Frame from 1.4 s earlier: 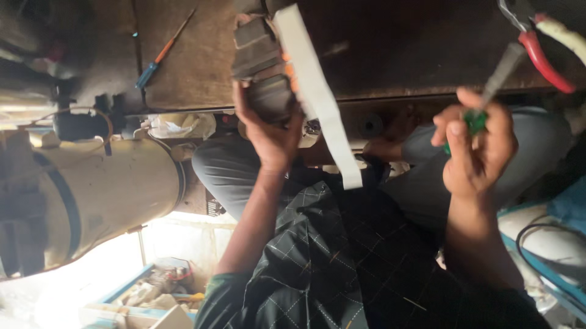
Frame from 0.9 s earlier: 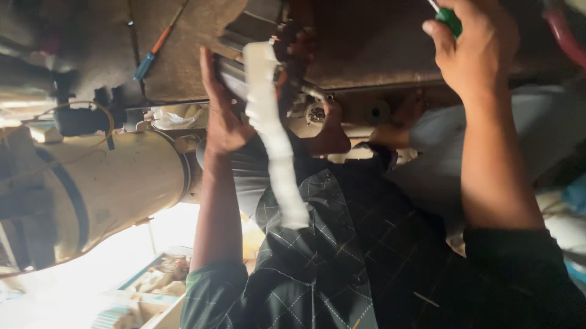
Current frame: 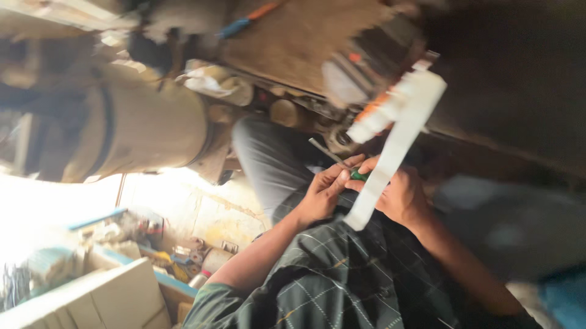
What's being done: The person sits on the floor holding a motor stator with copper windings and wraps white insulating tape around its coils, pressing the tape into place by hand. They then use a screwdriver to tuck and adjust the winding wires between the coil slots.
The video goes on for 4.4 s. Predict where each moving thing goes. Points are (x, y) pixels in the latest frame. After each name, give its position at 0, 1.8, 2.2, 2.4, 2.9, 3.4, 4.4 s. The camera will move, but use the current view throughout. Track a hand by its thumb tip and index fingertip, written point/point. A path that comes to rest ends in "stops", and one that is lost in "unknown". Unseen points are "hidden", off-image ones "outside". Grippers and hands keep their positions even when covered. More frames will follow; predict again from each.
motor stator with copper windings: (392, 96) (392, 93) (394, 95) (404, 86) (399, 85) (408, 86) (397, 77)
green-handled screwdriver: (353, 173) hidden hidden (353, 6) (346, 18) (333, 76) (340, 56)
white insulating strip: (396, 151) (409, 151) (405, 147) (421, 125) (417, 123) (420, 132) (398, 107)
metal bench vise: (368, 59) hidden hidden (401, 24) (395, 24) (390, 41) (387, 35)
right hand: (353, 184)/(364, 170) (400, 95)/(405, 76) (407, 94)/(412, 73) (423, 102)/(428, 79) (418, 100)/(423, 72) (411, 106)/(422, 76) (416, 84)/(409, 71)

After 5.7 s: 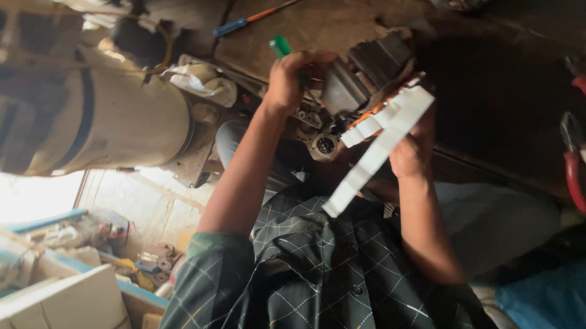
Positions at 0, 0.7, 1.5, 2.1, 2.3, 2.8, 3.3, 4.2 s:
motor stator with copper windings: (385, 108) (405, 105) (403, 108) (405, 108) (406, 113) (407, 116) (406, 112) (408, 118)
green-handled screwdriver: (285, 53) (301, 87) (299, 91) (299, 96) (301, 100) (329, 91) (341, 99) (301, 97)
white insulating strip: (380, 151) (347, 190) (354, 179) (357, 172) (386, 180) (388, 185) (366, 172) (388, 188)
metal bench vise: (362, 73) (371, 78) (367, 79) (369, 77) (373, 77) stops
left hand: (307, 54)/(329, 56) (311, 68)/(329, 76) (295, 60)/(322, 71) (299, 69)/(322, 76) (289, 77)/(319, 76) (321, 75)/(333, 93) (348, 98)/(346, 102) (277, 59)/(309, 81)
right hand: (394, 125)/(411, 88) (392, 133)/(443, 71) (392, 132)/(439, 74) (402, 131)/(437, 73) (411, 134)/(438, 75) (418, 130)/(443, 77) (400, 134)/(433, 79) (394, 144)/(455, 84)

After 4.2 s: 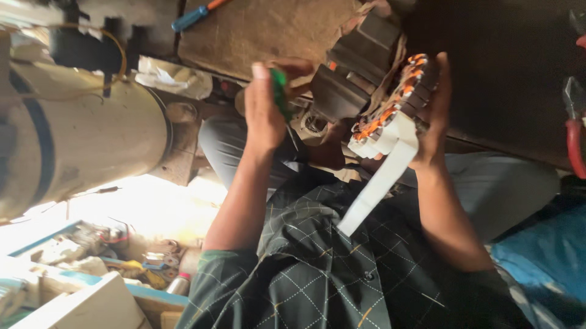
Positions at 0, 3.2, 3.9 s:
motor stator with copper windings: (396, 105) (408, 71) (416, 84)
green-handled screwdriver: (282, 101) (365, 95) (357, 120)
white insulating strip: (383, 179) (402, 91) (402, 161)
metal bench vise: (357, 69) (382, 22) (371, 63)
left hand: (250, 65)/(288, 81) (370, 96)/(363, 78) (349, 139)/(364, 107)
right hand: (384, 135)/(441, 64) (407, 64)/(445, 14) (423, 87)/(454, 35)

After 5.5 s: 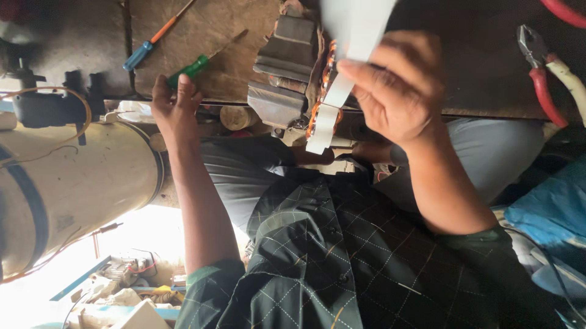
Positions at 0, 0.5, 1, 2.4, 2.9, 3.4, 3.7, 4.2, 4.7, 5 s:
white insulating strip: (355, 50) (353, 55) (325, 168) stops
copper wire coil: hidden hidden hidden hidden hidden hidden (374, 49) (375, 26) (357, 39) (351, 37)
left hand: (184, 78)/(169, 73) (295, 126)/(268, 94) (225, 78)/(212, 54) (352, 90)/(350, 85) (385, 84)/(385, 54) (397, 36)/(392, 41) (386, 21)/(384, 25) (354, 44)/(351, 45) (330, 62)/(322, 60) (324, 67)/(317, 66)
right hand: (343, 77)/(341, 63) (348, 74)/(343, 59) (403, 71)/(401, 66) (372, 92)/(386, 67) (408, 69)/(420, 40) (457, 49)/(492, 23) (369, 69)/(398, 42) (365, 68)/(397, 40) (371, 77)/(386, 60) (380, 80)/(394, 64)

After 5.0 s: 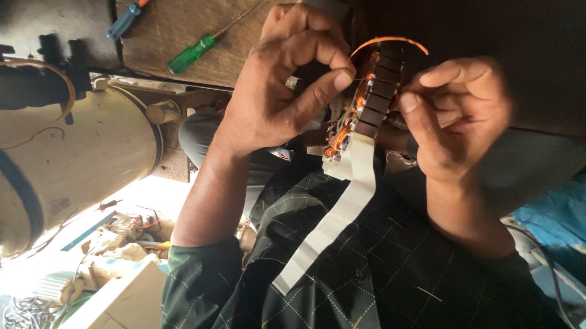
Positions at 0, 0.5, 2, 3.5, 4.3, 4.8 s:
copper wire coil: (389, 40) (371, 23) (339, 58) (324, 34) (343, 54) (361, 63)
left hand: (351, 80)/(341, 78) (339, 64)/(331, 55) (283, 94)/(277, 79) (335, 84)/(337, 61) (346, 79)/(351, 53) (328, 85)/(326, 63)
right hand: (416, 93)/(437, 75) (415, 94)/(433, 79) (511, 39)/(505, 20) (433, 74)/(405, 61) (452, 69)/(430, 47) (467, 63)/(453, 36)

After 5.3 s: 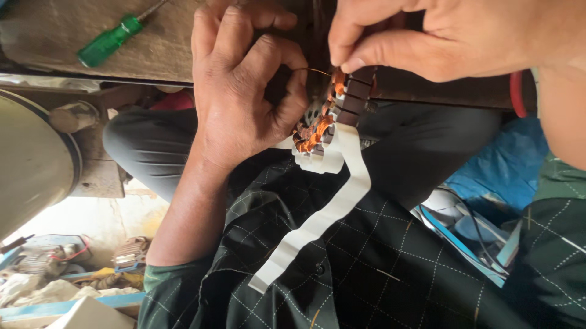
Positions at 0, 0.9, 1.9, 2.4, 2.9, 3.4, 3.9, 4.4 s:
copper wire coil: (330, 73) (333, 68) (317, 62) (318, 63) (338, 62) (337, 69) (348, 76) (355, 67)
left hand: (293, 78)/(293, 65) (293, 67)/(287, 58) (285, 63)/(280, 50) (268, 54)/(263, 41) (237, 40)/(226, 38) (314, 90)/(277, 24) (324, 76)/(310, 59) (324, 78)/(310, 60)
right hand: (350, 63)/(349, 60) (336, 51)/(340, 56) (344, 51)/(328, 49) (360, 48)/(343, 52) (364, 52)/(349, 53) (387, 30)/(377, 23) (377, 93)/(394, 75) (375, 81)/(388, 58)

